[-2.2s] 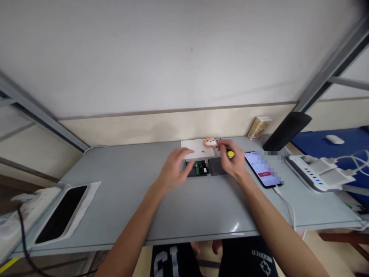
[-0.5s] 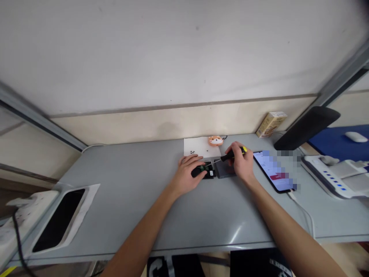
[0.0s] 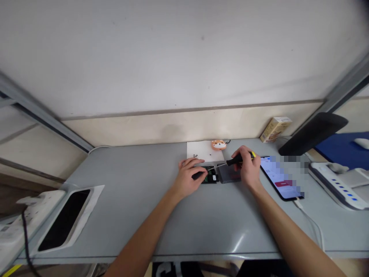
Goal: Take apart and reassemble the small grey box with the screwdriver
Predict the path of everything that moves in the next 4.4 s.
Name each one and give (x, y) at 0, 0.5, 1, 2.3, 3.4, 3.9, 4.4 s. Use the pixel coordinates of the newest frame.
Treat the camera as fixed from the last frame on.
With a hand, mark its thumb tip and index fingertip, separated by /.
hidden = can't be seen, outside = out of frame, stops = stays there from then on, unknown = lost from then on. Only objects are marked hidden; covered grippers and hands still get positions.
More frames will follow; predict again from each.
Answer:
left hand: (206, 172)/(206, 173) (206, 171)/(207, 171) (206, 172)/(207, 171) (211, 183)/(212, 166) (210, 183)/(208, 174) (210, 177)/(209, 171) (208, 173)/(208, 173)
right hand: (240, 147)/(233, 158) (240, 147)/(233, 158) (238, 148)/(232, 159) (225, 154)/(227, 157) (229, 154)/(234, 162) (236, 150)/(238, 158) (235, 150)/(236, 158)

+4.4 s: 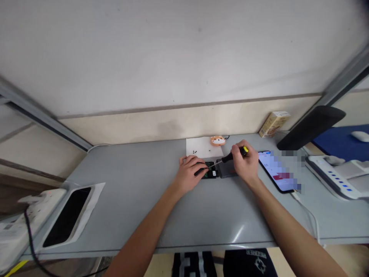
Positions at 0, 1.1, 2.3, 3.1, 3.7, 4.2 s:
black and yellow screwdriver: (227, 158) (226, 159) (226, 161) (225, 160) (219, 161) (216, 154)
left hand: (207, 169)/(207, 169) (207, 173)/(207, 161) (194, 166)/(196, 166) (209, 177)/(211, 164) (209, 176)/(210, 169) (209, 176)/(209, 170)
right hand: (234, 146)/(235, 154) (229, 149)/(233, 156) (228, 152)/(232, 158) (227, 151)/(231, 158) (218, 153)/(222, 158) (213, 144)/(217, 149)

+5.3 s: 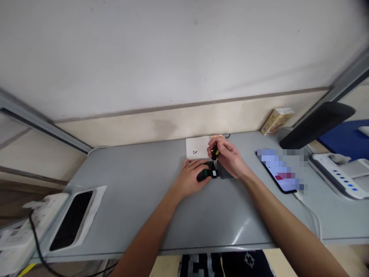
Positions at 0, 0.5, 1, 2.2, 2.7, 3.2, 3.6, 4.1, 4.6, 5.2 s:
black and yellow screwdriver: (214, 155) (217, 154) (218, 153) (223, 152) (221, 152) (221, 153) (220, 153) (222, 152) (221, 154) (220, 155)
left hand: (210, 177)/(210, 170) (209, 176)/(210, 171) (210, 176)/(210, 171) (210, 177)/(209, 172) (209, 177)/(209, 172) (210, 177)/(209, 172) (209, 177)/(209, 172) (194, 167)/(196, 165) (194, 167)/(196, 167) (211, 177)/(211, 167)
right hand: (218, 142)/(211, 146) (219, 144)/(219, 146) (226, 137)/(216, 142) (236, 130)/(230, 141) (229, 134)/(226, 144) (229, 135)/(226, 145) (222, 143)/(221, 149) (222, 142)/(223, 150) (219, 144)/(221, 152) (217, 147)/(220, 153)

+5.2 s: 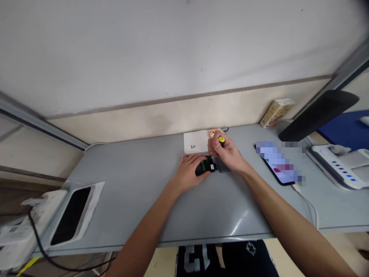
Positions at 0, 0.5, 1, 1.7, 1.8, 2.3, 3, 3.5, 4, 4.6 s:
left hand: (209, 171)/(209, 161) (209, 172)/(207, 166) (204, 164)/(204, 164) (205, 165)/(205, 162) (206, 168)/(207, 159) stops
right hand: (214, 140)/(217, 147) (216, 137)/(219, 145) (230, 126)/(227, 140) (229, 129)/(226, 140) (226, 128)/(226, 140) (223, 129)/(224, 141) (220, 132)/(223, 142) (217, 137)/(221, 140) (219, 133)/(219, 140) (222, 130)/(226, 138)

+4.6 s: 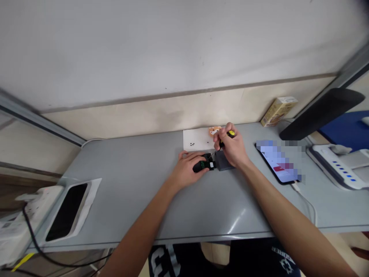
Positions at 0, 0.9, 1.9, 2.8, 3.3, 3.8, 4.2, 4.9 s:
black and yellow screwdriver: (222, 145) (218, 144) (218, 146) (216, 143) (215, 143) (217, 144) (223, 134) (219, 137)
left hand: (207, 168)/(207, 163) (208, 168)/(206, 164) (208, 168)/(207, 163) (208, 168)/(207, 163) (207, 168)/(207, 163) (206, 169)/(208, 162) (209, 170)/(211, 163) (196, 156)/(197, 151)
right hand: (222, 127)/(227, 135) (227, 125)/(223, 133) (221, 130)/(224, 136) (226, 124)/(215, 129) (224, 126)/(215, 132) (218, 132)/(212, 136) (226, 125)/(224, 129) (227, 124)/(223, 131)

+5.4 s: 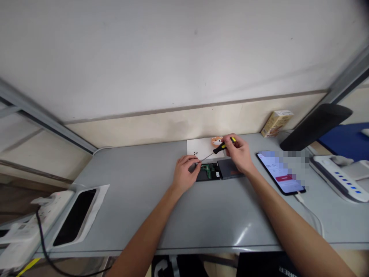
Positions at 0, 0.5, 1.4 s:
right hand: (225, 138)/(222, 143) (221, 140)/(220, 145) (217, 142)/(218, 147)

